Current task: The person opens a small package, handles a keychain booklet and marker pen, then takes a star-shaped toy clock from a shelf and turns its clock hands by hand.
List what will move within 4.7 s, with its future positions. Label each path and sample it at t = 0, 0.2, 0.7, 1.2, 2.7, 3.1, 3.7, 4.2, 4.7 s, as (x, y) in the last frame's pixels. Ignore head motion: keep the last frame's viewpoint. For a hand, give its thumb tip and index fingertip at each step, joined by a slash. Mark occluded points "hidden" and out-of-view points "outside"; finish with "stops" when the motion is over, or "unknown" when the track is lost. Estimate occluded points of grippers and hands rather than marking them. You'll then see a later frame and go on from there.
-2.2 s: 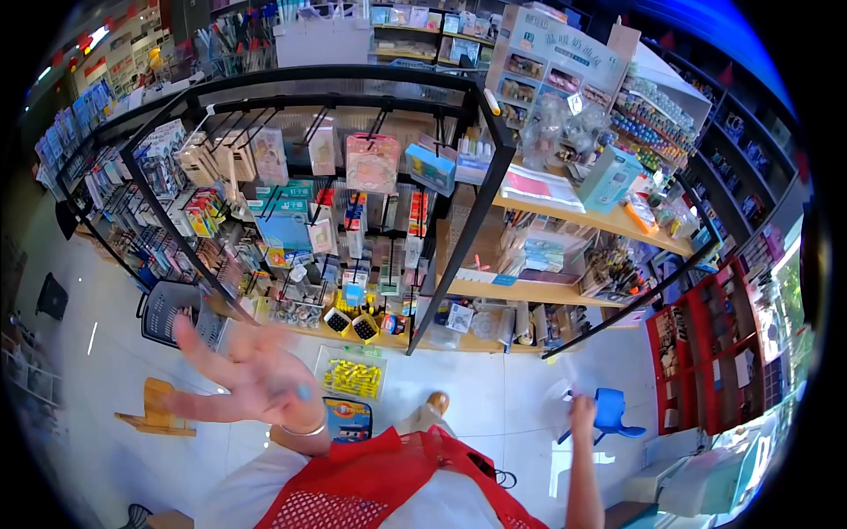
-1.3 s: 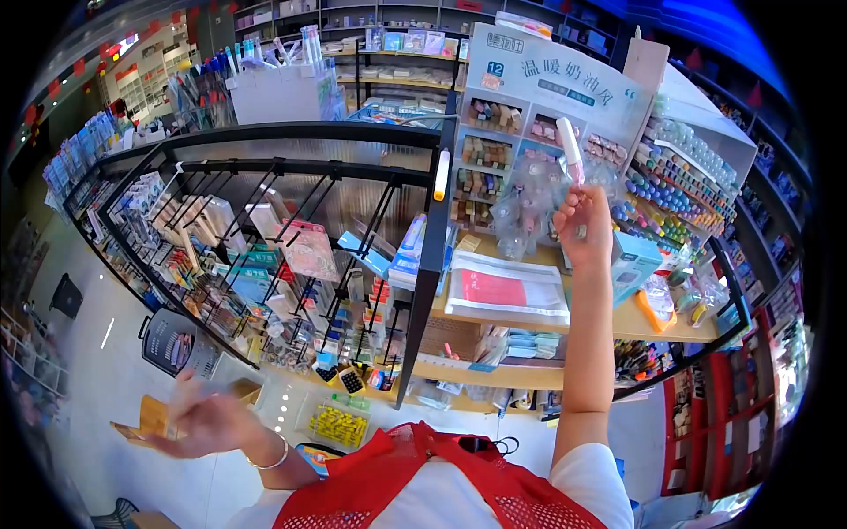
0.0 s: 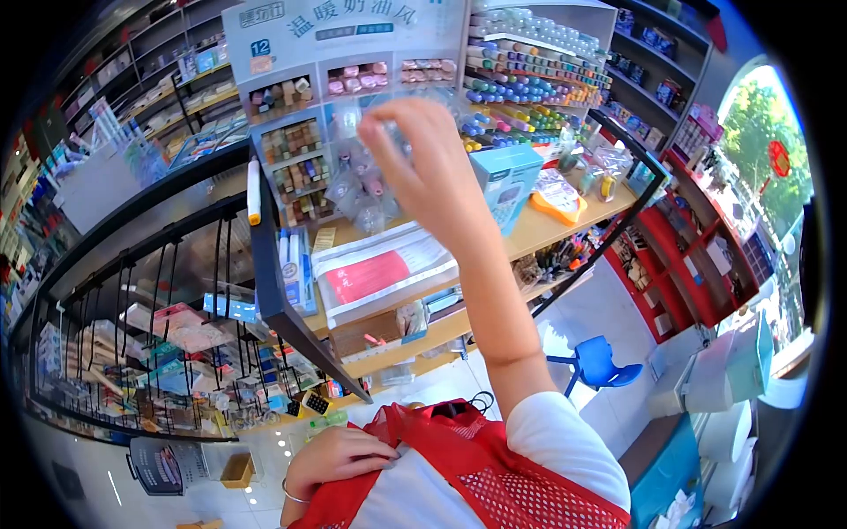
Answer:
orange star-shaped toy clock: (557, 202) (557, 202) (557, 202) (557, 202) (591, 223) (594, 217) (605, 208) (600, 212) (565, 232)
small flat pink and white package: (556, 189) (556, 189) (556, 189) (556, 189) (577, 205) (561, 177) (535, 215) (552, 221) hidden
left hand: (387, 466)/(393, 458) (394, 462)/(402, 456) (432, 467)/(436, 461) (427, 464)/(432, 461) (580, 222)/(582, 190) (560, 192)/(556, 181) (553, 244)/(556, 219) (571, 250)/(561, 230) (555, 254)/(541, 237)
right hand: (367, 137)/(382, 132) (561, 383)/(587, 398) unknown

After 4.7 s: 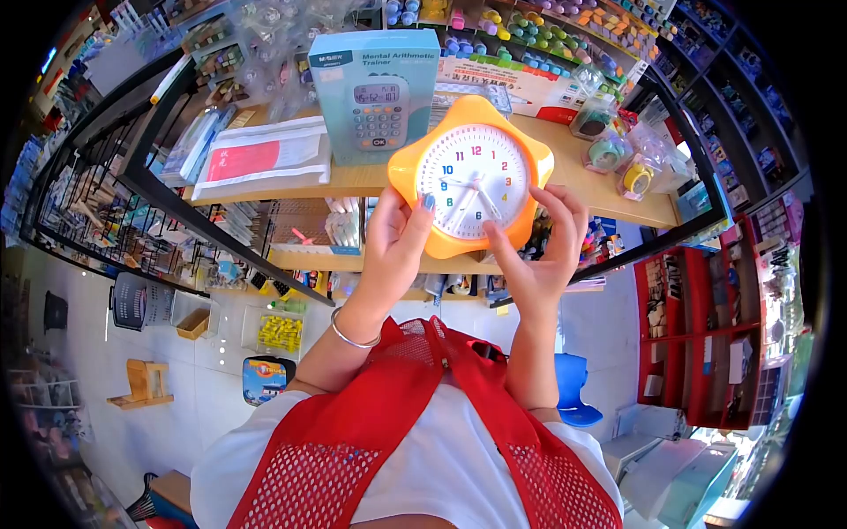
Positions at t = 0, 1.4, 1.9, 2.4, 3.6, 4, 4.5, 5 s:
orange star-shaped toy clock: (472, 180) (464, 193) (463, 191) (459, 190) (456, 183) (455, 194) (449, 190) (436, 183)
left hand: (429, 204)/(428, 173) (418, 218)/(417, 186) (418, 221)/(416, 187) (410, 212)/(410, 183) (411, 213)/(406, 184) (410, 213)/(406, 183) (403, 213)/(400, 182) (390, 212)/(379, 174)
right hand: (493, 224)/(536, 194) (444, 246)/(440, 217) (440, 250)/(437, 215) (442, 251)/(441, 230) (452, 249)/(471, 226) (494, 226)/(507, 221) (433, 253)/(434, 236) (484, 237)/(486, 213)

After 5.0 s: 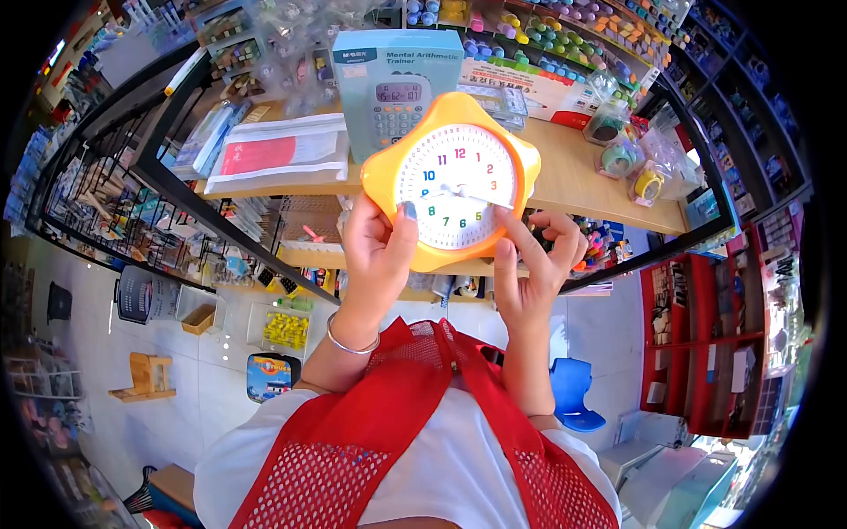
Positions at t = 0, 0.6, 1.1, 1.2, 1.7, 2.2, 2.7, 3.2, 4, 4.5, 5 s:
orange star-shaped toy clock: (454, 184) (457, 190) (463, 191) (463, 191) (466, 195) (484, 209) (474, 201) (469, 198) (458, 191) (464, 193) (435, 186)
left hand: (410, 210)/(400, 173) (415, 215)/(408, 181) (423, 221)/(413, 187) (422, 220)/(412, 186) (422, 216)/(415, 182) (444, 231)/(441, 193) (434, 226)/(431, 192) (428, 222)/(425, 192) (413, 217)/(406, 185) (420, 221)/(413, 190) (389, 214)/(380, 182)
right hand: (502, 238)/(505, 214) (513, 230)/(516, 215) (495, 242)/(504, 243) (482, 251)/(491, 251) (497, 234)/(504, 220) (475, 236)/(476, 213) (468, 253)/(456, 220) (467, 266)/(457, 239) (467, 260)/(478, 252) (455, 271)/(466, 262) (450, 270)/(444, 243)

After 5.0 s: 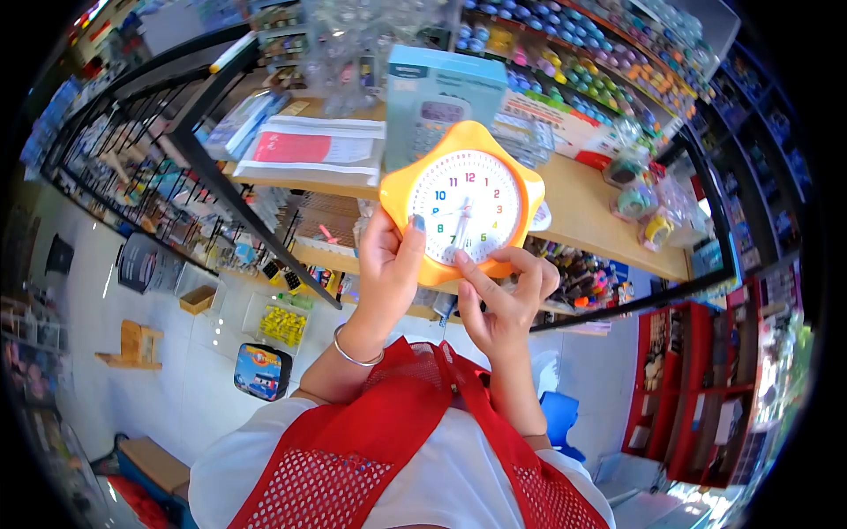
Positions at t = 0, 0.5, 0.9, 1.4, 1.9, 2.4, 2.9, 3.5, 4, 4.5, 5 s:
orange star-shaped toy clock: (464, 205) (217, 329) (152, 489) (129, 514) (71, 463) (46, 416) (36, 375) (30, 336) (24, 341) stops
left hand: (418, 224)/(414, 193) (215, 371)/(194, 349) (170, 505)/(164, 498) (144, 525)/(141, 521) (83, 476)/(80, 474) (52, 429)/(48, 425) (39, 386)/(36, 380) (33, 346)/(32, 340) (26, 347)/(27, 343) (25, 354)/(27, 351) (22, 348)/(23, 344)
right hand: (466, 285)/(465, 259) (279, 339)/(256, 332) (167, 502)/(155, 502) (126, 511)/(120, 510) (80, 472)/(76, 472) (55, 424)/(49, 419) (41, 382)/(37, 377) (34, 350)/(29, 346) (26, 348)/(23, 345) (24, 344)/(22, 342) (27, 353)/(25, 352)

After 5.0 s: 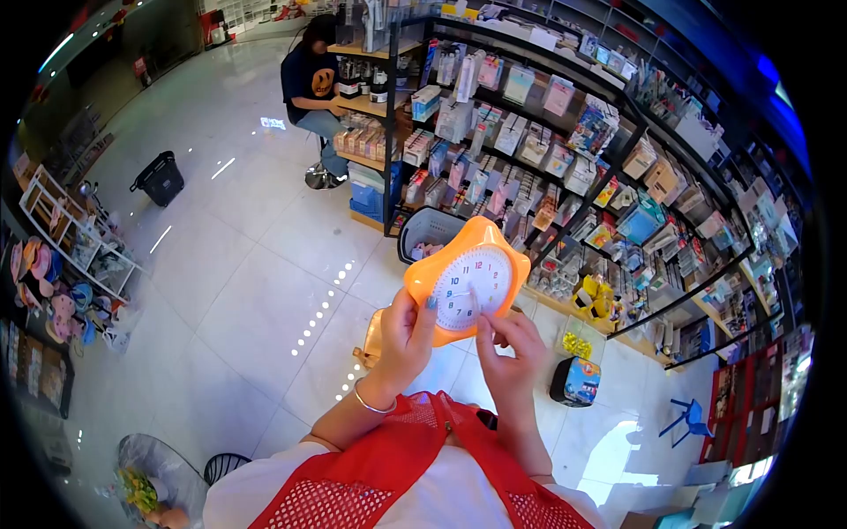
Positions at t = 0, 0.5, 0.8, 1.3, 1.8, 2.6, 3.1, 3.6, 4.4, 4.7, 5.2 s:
orange star-shaped toy clock: (468, 283) (527, 307) (536, 311) (557, 322) (557, 334) (529, 306) (522, 303) (527, 317) (502, 302) (507, 303) (502, 284)
left hand: (431, 300)/(435, 287) (495, 317)/(498, 307) (506, 322)/(506, 314) (526, 333)/(526, 323) (530, 340)/(530, 325) (495, 308)/(501, 287) (487, 314)/(491, 298) (494, 325)/(495, 320) (467, 315)/(467, 305) (472, 318)/(474, 306) (471, 300)/(474, 287)
right hand: (482, 323)/(488, 316) (503, 352)/(511, 347) (511, 351)/(520, 347) (532, 348)/(543, 342) (544, 343)/(554, 338) (547, 329)/(554, 329) (507, 350)/(516, 345) (504, 342)/(512, 334) (524, 326)/(532, 316) (525, 319)/(536, 303) (486, 330)/(492, 323)

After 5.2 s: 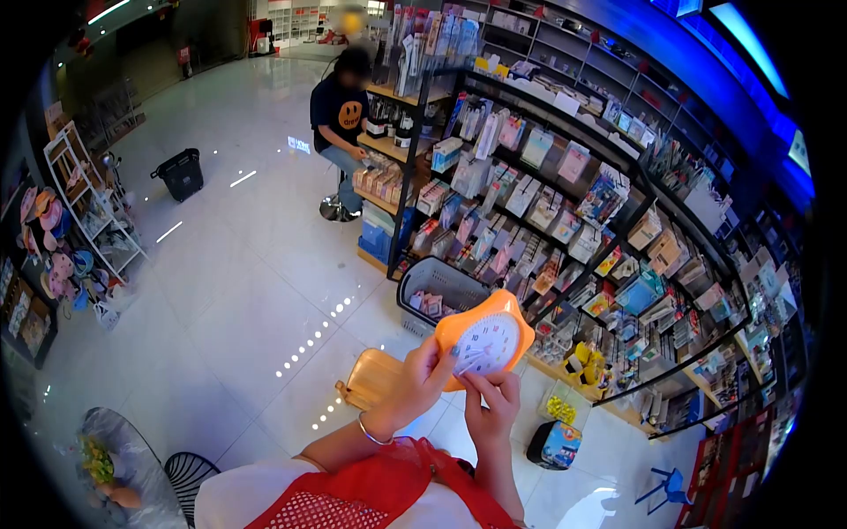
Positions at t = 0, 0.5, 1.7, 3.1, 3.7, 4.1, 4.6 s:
orange star-shaped toy clock: (484, 341) (503, 360) (477, 372) (492, 383) (477, 370) (463, 357) (467, 362)
left hand: (452, 351)/(458, 341) (478, 374)/(473, 366) (452, 383)/(444, 374) (472, 397)/(461, 385) (451, 381)/(444, 373) (434, 369)/(433, 358) (440, 372)/(438, 365)
right hand: (463, 382)/(469, 376) (484, 379)/(488, 376) (519, 381)/(515, 373) (504, 382)/(510, 381) (493, 384)/(501, 365) (457, 393)/(464, 384) (444, 390)/(447, 378)

